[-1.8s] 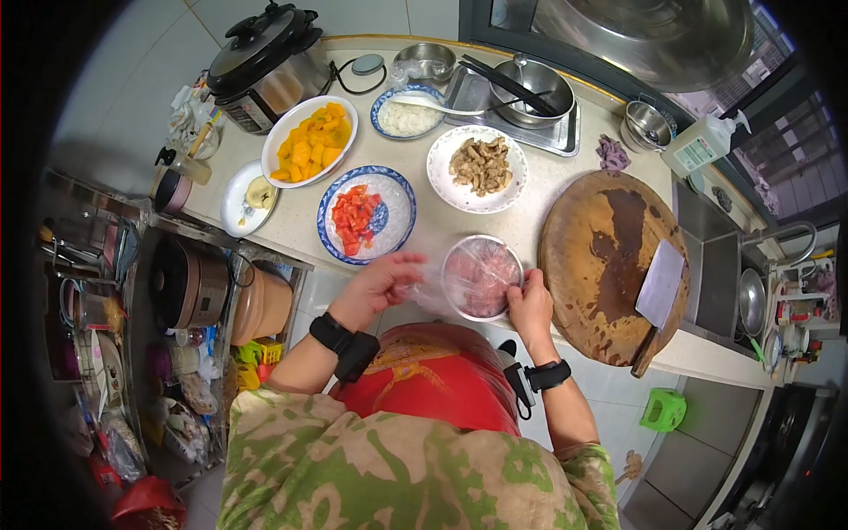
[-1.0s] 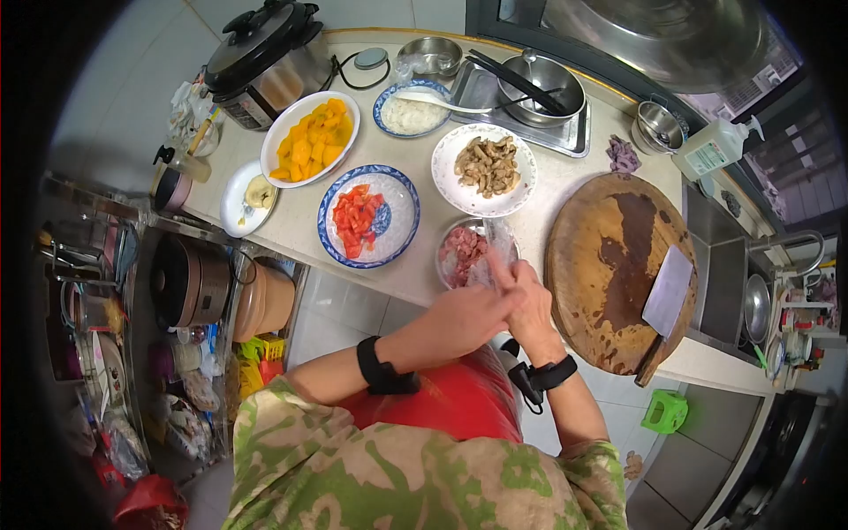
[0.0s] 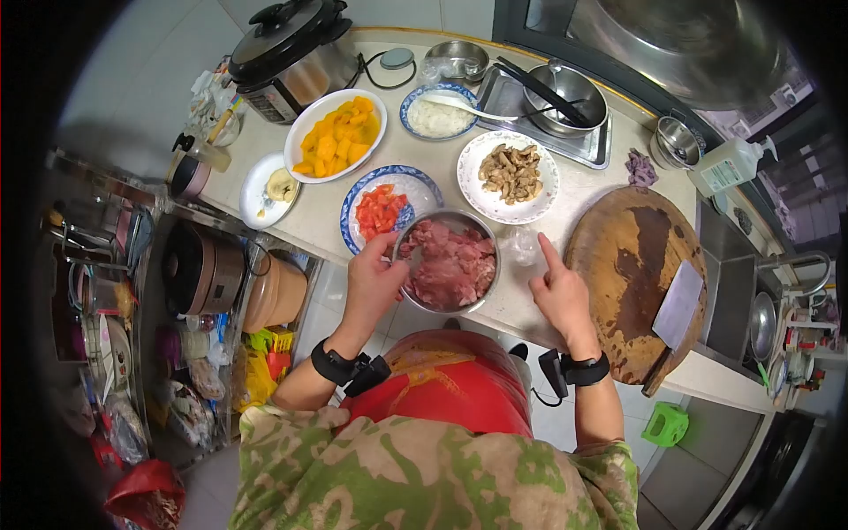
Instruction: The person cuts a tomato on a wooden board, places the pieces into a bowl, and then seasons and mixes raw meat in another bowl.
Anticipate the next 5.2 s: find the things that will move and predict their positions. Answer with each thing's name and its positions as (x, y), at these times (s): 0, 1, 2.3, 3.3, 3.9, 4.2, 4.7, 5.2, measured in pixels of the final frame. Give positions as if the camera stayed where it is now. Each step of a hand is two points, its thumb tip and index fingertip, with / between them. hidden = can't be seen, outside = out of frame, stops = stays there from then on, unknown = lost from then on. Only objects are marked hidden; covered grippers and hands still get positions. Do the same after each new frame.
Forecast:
steel bowl of raw meat: (447, 262) (635, 325) (631, 321) (709, 438) (712, 478) (706, 514) outside outside
left hand: (403, 264)/(408, 239) (627, 306)/(637, 293) (635, 316)/(656, 294) (723, 438)/(732, 431) (727, 483)/(730, 480) (720, 520)/(722, 519) outside outside
right hand: (541, 272)/(545, 243) (657, 334)/(648, 323) (652, 334)/(643, 324) (712, 449)/(709, 443) (710, 490)/(710, 485) (703, 526)/(703, 523) outside outside

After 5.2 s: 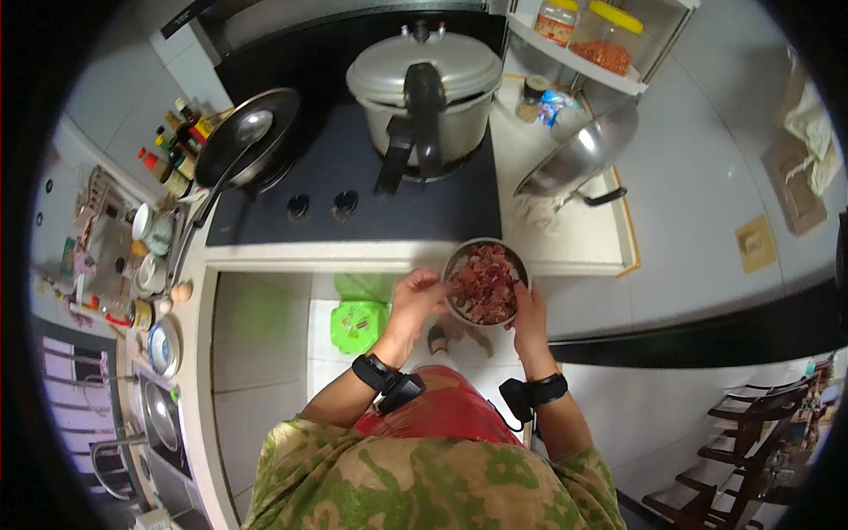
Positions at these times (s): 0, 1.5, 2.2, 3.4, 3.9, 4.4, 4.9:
steel bowl of raw meat: (486, 282) (534, 173) hidden (541, 173) stops
steel wok lid with glass center: (579, 154) (625, 169) (628, 175) (626, 177) stops
white salt jar lid: (572, 119) (572, 119) (584, 115) (540, 119) (552, 110) stops
left hand: (446, 283)/(442, 278) (514, 172)/(506, 176) (581, 119)/(585, 106) (533, 116)/(534, 108) (570, 122)/(562, 117) (570, 118)/(563, 116) (570, 110)/(571, 106)
right hand: (519, 281)/(511, 278) (626, 209)/(627, 208) (641, 218)/(626, 218) (623, 220)/(626, 219) (620, 223)/(623, 221) (628, 222)/(621, 222) (618, 223)/(621, 222)

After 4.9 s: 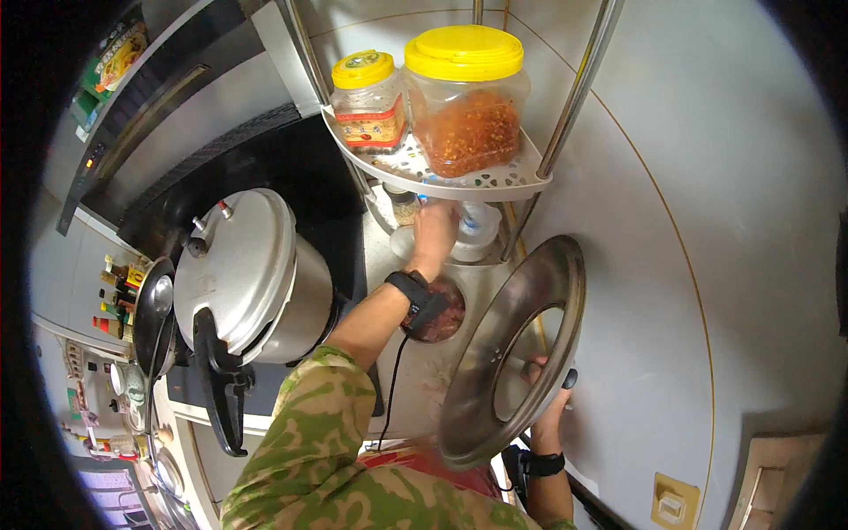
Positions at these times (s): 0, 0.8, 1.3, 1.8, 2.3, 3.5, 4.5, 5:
white salt jar lid: (408, 244) (408, 244) (408, 244) (408, 244) (408, 244) (418, 245) (467, 222) (467, 222)
small blue and white spoon: (466, 224) (446, 226) (399, 297) (403, 301) (402, 300) (462, 226) hidden hidden
left hand: (454, 212)/(456, 205) (429, 235)/(426, 226) (373, 304)/(376, 300) (376, 310)/(377, 306) (373, 310)/(376, 307) (422, 227)/(424, 225) (423, 299)/(426, 284) (413, 308)/(416, 291)
right hand: (535, 366)/(539, 362) (536, 366)/(542, 363) (555, 361)/(545, 351) (543, 361)/(541, 356) (554, 361)/(544, 352) (548, 362)/(541, 352) (540, 363)/(536, 354) (529, 350)/(536, 343)

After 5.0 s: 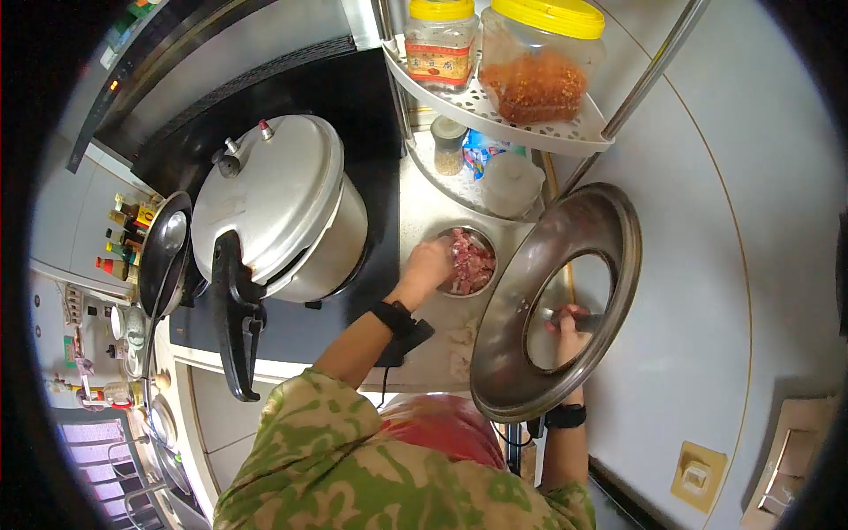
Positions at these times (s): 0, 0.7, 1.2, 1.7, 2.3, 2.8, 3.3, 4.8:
steel bowl of raw meat: (462, 261) (462, 261) (462, 261) (445, 273) (402, 336) (348, 404) (288, 501) outside
left hand: (448, 257)/(452, 240) (441, 268)/(450, 240) (437, 268)/(444, 251) (417, 283)/(417, 267) (374, 359)/(378, 338) (337, 438)/(318, 424) outside/(266, 528) outside
right hand: (564, 313)/(570, 307) (472, 406)/(473, 399) (436, 341)/(450, 325) (451, 294)/(469, 289) (415, 350)/(424, 332) (353, 414)/(353, 395) (285, 510)/(276, 495) outside

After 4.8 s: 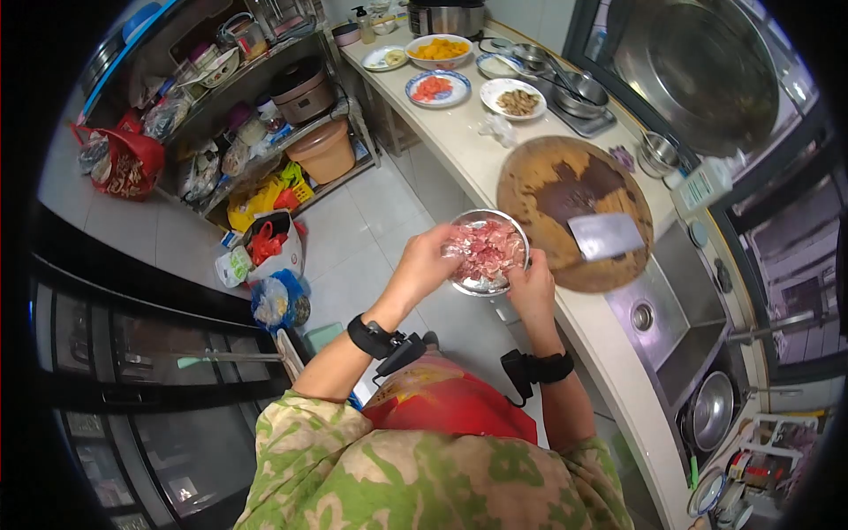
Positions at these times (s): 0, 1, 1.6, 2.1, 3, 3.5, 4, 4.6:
steel bowl of raw meat: (485, 252) (465, 122) stops
clear plastic wrap: (496, 129) (496, 129) (496, 129) (529, 124) (536, 136) stops
left hand: (459, 255)/(461, 241) (463, 129)/(465, 117) (458, 129)/(466, 120) (453, 114)/(462, 106) (459, 119)/(465, 116) (458, 124)/(463, 119) (466, 126)/(473, 122) (460, 131)/(464, 128)
right hand: (512, 266)/(522, 257) (477, 137)/(487, 141) (501, 124)/(508, 119) (528, 120)/(535, 116) (481, 138)/(482, 140) stops

